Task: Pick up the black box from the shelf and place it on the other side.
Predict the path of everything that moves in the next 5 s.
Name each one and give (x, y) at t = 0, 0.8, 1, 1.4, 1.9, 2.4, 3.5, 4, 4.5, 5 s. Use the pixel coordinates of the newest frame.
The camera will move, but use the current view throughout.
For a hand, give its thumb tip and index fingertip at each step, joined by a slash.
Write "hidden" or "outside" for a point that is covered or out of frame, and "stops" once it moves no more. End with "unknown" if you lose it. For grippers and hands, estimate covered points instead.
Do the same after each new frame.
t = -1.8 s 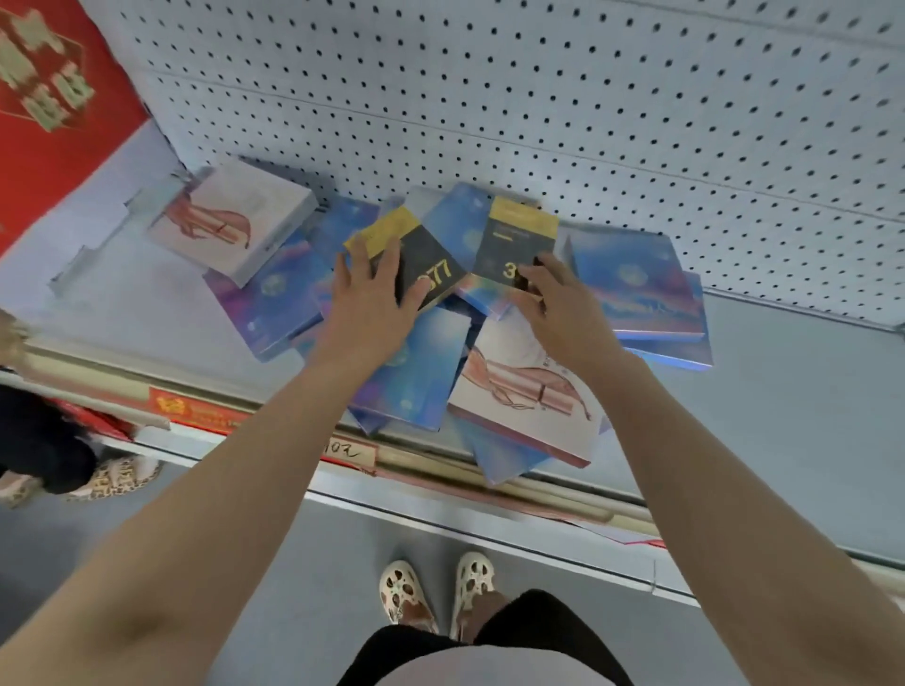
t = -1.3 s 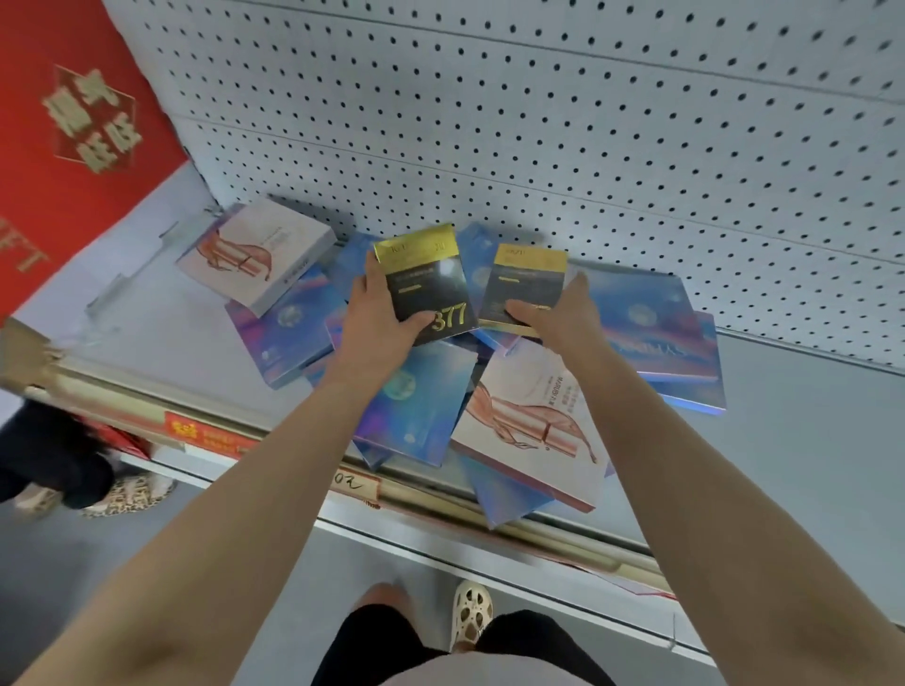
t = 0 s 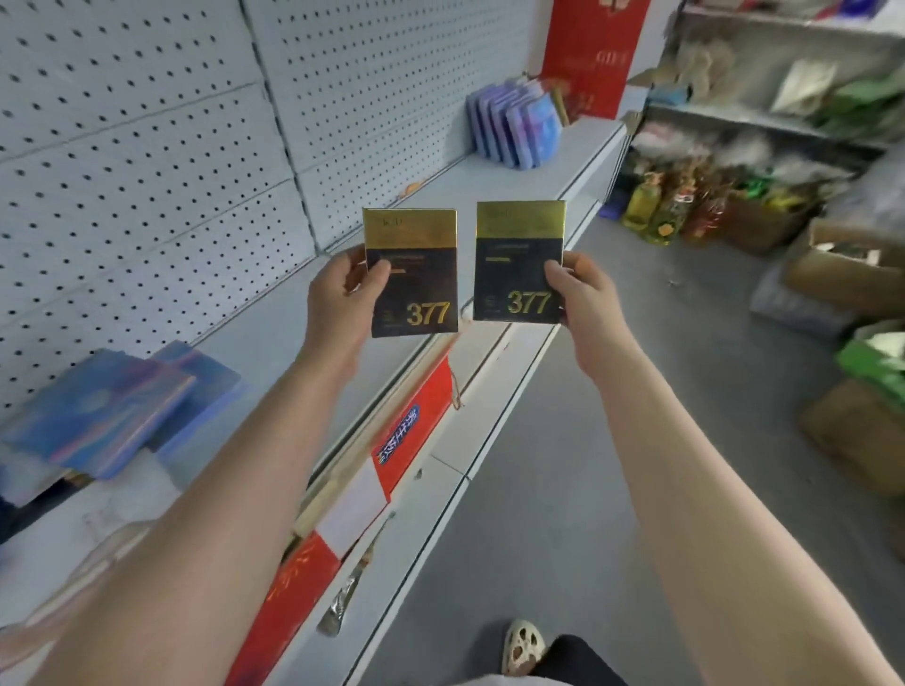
black and gold 377 box: (412, 272) (589, 135) (600, 110) (634, 91) (620, 79) (590, 65) (585, 81) (594, 97) (585, 100) (595, 92)
black and gold 377 box: (519, 262) (654, 145) (661, 120) (680, 98) (659, 76) (611, 66) (582, 102) (589, 71) (589, 71) hidden
left hand: (382, 261)/(386, 252) (574, 126)/(574, 124) (585, 101)/(586, 100) (623, 85)/(622, 82) (612, 75)/(607, 74) (582, 62)/(579, 59) (580, 80)/(575, 76) (589, 102)/(583, 101) (589, 110)/(577, 106) (589, 102)/(584, 99)
right hand: (546, 263)/(540, 265) (675, 140)/(671, 146) (681, 114)/(677, 121) (698, 93)/(693, 97) (675, 71)/(671, 75) (624, 61)/(623, 60) (590, 85)/(587, 79) (595, 91)/(591, 81) (588, 97)/(579, 83) (591, 82)/(584, 78)

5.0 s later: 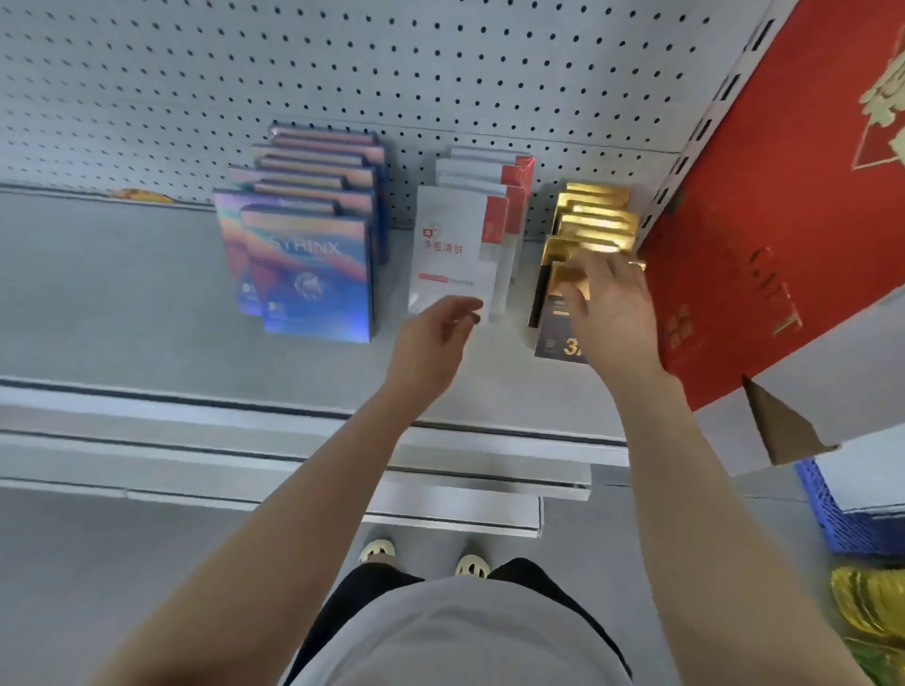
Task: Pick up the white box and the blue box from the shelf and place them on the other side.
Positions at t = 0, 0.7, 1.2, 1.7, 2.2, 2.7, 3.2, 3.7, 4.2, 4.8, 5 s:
left hand: (469, 318)/(481, 304) outside outside outside outside outside outside outside outside outside outside
right hand: (571, 286)/(576, 264) outside/(5, 465) outside outside outside outside outside outside outside outside outside

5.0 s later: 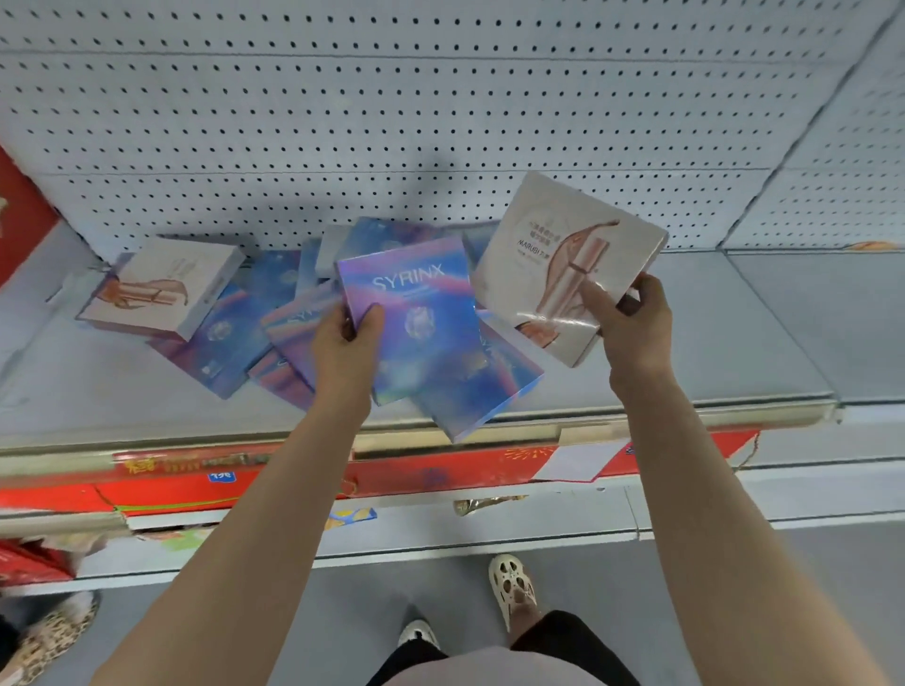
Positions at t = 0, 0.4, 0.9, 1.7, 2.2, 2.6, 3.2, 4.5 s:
white box with rose-gold picture: (568, 267) (741, 365) outside outside outside outside outside outside
blue holographic SYRINX box: (413, 317) (574, 350) outside outside outside outside outside outside
left hand: (373, 308)/(376, 307) (539, 313)/(539, 317) outside outside outside outside outside outside
right hand: (585, 284)/(609, 276) (772, 380)/(777, 377) outside outside outside outside outside outside

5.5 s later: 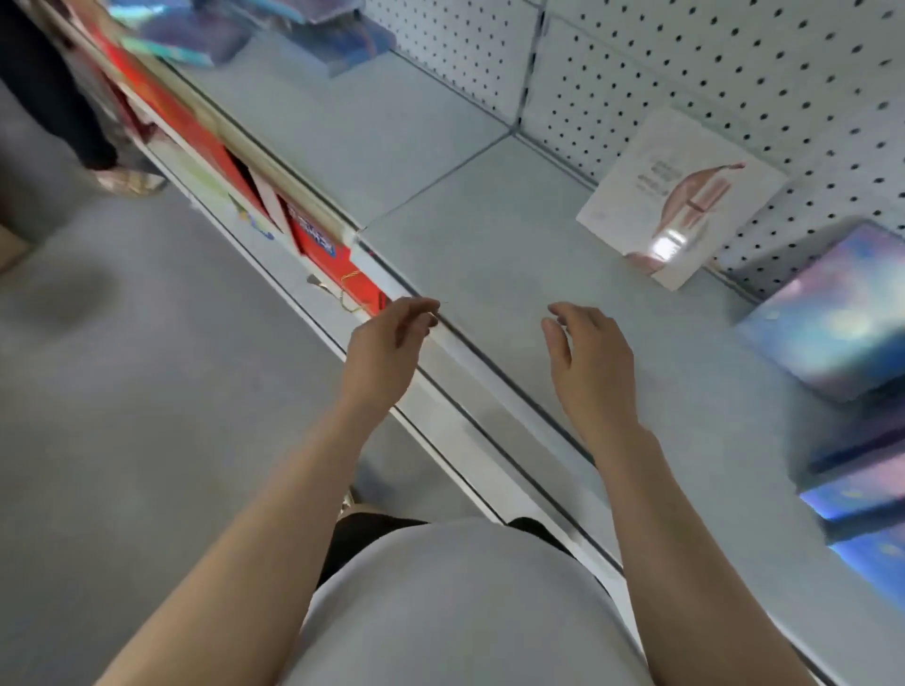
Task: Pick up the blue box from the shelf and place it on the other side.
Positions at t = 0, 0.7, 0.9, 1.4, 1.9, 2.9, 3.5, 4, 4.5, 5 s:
blue holographic SYRINX box: hidden hidden hidden outside outside outside outside outside (132, 121) (237, 198)
blue holographic SYRINX box: hidden (188, 38) (188, 38) (188, 38) (188, 38) (162, 2) outside outside (10, 133) (150, 246)
left hand: (420, 318)/(437, 305) (40, 299)/(48, 283) (24, 260)/(35, 247) (1, 63)/(15, 60) outside outside outside outside (140, 65)/(151, 88) (268, 142)/(248, 153)
right hand: (552, 323)/(554, 313) (136, 268)/(151, 260) (112, 226)/(128, 222) (73, 29)/(87, 30) (148, 26)/(210, 36) outside/(201, 19) outside (47, 22)/(40, 10) (54, 195)/(55, 196) (215, 325)/(203, 321)

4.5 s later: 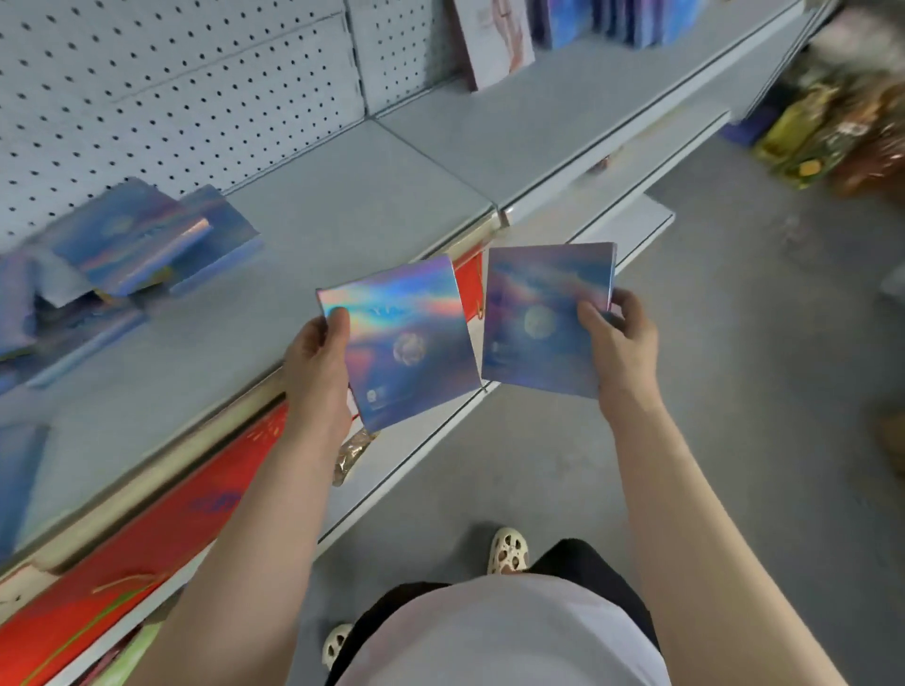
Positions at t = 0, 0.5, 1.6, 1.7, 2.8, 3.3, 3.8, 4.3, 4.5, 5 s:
blue holographic SYRINX box: (404, 342) (538, 209) (567, 51) (573, 50) (596, 18) (579, 12) (579, 7) (583, 2) (583, 2) hidden
blue holographic SYRINX box: (546, 320) (669, 164) outside outside outside outside outside hidden hidden hidden
left hand: (344, 311)/(358, 322) (498, 166)/(512, 178) (546, 25)/(558, 26) (553, 24)/(564, 24) (596, 8)/(579, 5) (595, 20)/(573, 6) (592, 18)/(574, 8) (585, 54)/(583, 42) (567, 140)/(564, 123) (513, 379)/(502, 359)
right hand: (585, 306)/(591, 298) (687, 167)/(697, 158) outside outside outside outside outside (608, 29)/(594, 10) (589, 101)/(570, 93) (504, 277)/(476, 274)

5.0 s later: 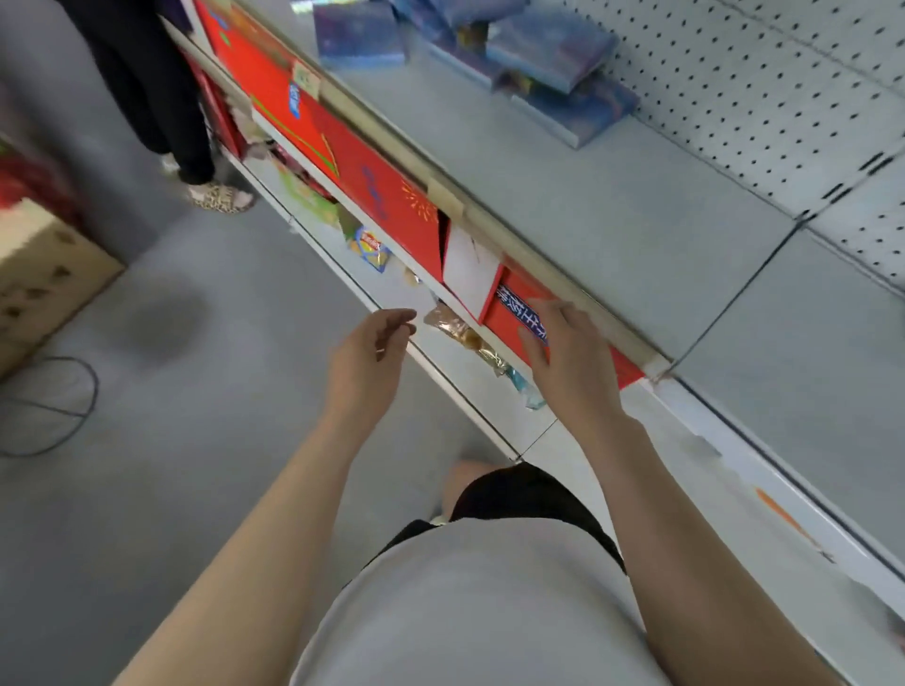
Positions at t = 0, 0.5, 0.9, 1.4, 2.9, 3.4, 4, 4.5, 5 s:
blue holographic SYRINX box: (358, 34) (358, 34) (358, 34) (352, 33) outside (379, 4) (378, 47) (457, 265) (670, 544)
blue holographic SYRINX box: hidden outside outside outside (339, 13) (345, 4) (375, 10) (466, 182) (664, 370)
left hand: (400, 331)/(417, 315) (284, 157)/(297, 143) (280, 32)/(287, 22) (313, 35)/(319, 22) outside outside outside (472, 98)/(458, 109) (693, 291)/(675, 298)
right hand: (527, 330)/(534, 306) (384, 144)/(391, 128) (365, 34)/(388, 18) (366, 16)/(397, 30) outside outside/(419, 7) (388, 54)/(401, 62) (471, 294)/(469, 304) (714, 618)/(717, 631)

